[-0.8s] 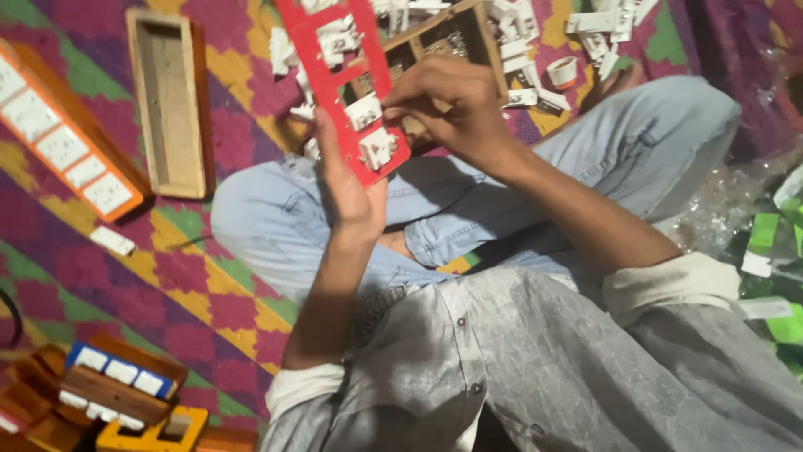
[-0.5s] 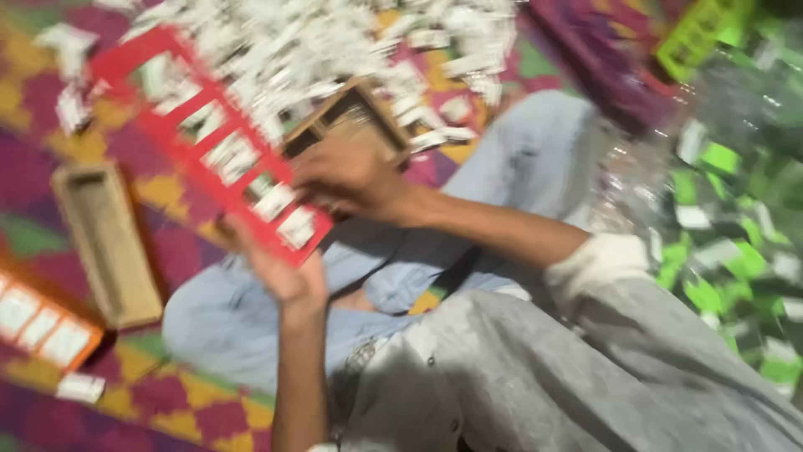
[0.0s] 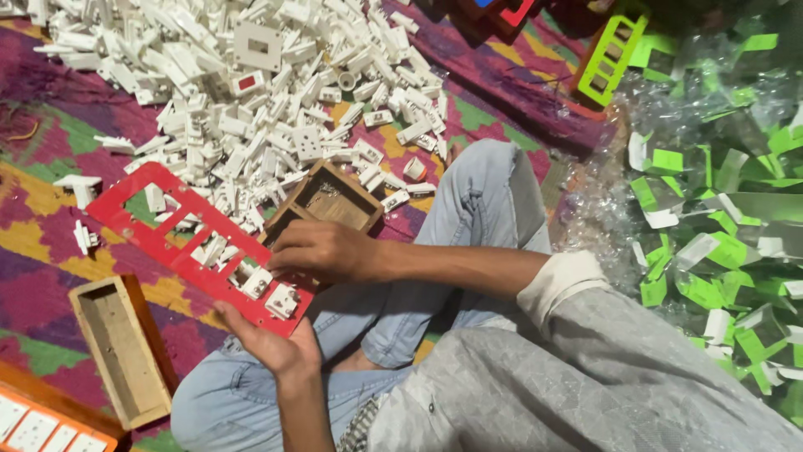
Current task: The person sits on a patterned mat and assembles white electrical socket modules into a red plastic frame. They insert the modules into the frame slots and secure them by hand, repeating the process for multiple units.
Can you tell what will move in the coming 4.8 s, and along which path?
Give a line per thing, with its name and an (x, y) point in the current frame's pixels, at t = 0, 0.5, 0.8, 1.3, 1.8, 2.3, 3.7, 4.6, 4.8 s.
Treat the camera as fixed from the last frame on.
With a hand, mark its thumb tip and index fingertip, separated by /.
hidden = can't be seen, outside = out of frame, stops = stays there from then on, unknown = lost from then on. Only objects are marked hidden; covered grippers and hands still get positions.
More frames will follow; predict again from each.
red plastic switchboard frame with white modules: (201, 246) (205, 243) (210, 246) (200, 245) (204, 242) (172, 266) (183, 260) stops
left hand: (216, 309)/(231, 265) (220, 307)/(243, 261) (219, 306)/(236, 264) (218, 304)/(233, 262) (217, 305)/(235, 256) (190, 321)/(205, 267) (197, 315)/(213, 264) (198, 314)/(214, 262) (202, 315)/(219, 260)
right hand: (283, 275)/(276, 266) (282, 271)/(280, 258) (287, 268)/(273, 262) (279, 277)/(284, 261) (276, 276)/(270, 250) (275, 294)/(258, 283) (273, 290)/(257, 265) (272, 291)/(267, 277) (272, 292)/(264, 270)

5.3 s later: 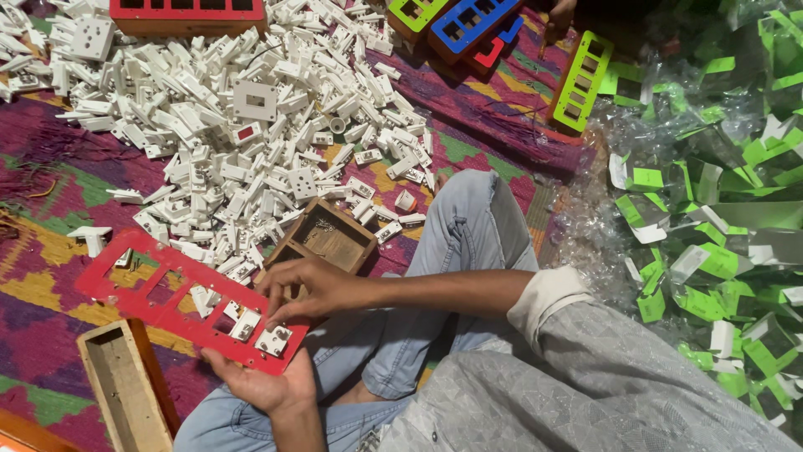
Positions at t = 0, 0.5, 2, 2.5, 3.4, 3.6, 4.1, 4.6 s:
left hand: (201, 353)/(218, 299) (199, 353)/(216, 299) (198, 354)/(214, 300) (197, 354)/(216, 302) (198, 357)/(215, 303) (199, 357)/(214, 305) (198, 357)/(213, 303) (202, 364)/(216, 316)
right hand: (272, 326)/(266, 312) (271, 326)/(263, 312) (269, 323)/(259, 300) (269, 325)/(271, 302) (269, 325)/(264, 302) (269, 325)/(264, 302) (270, 326)/(272, 304) (276, 347)/(249, 303)

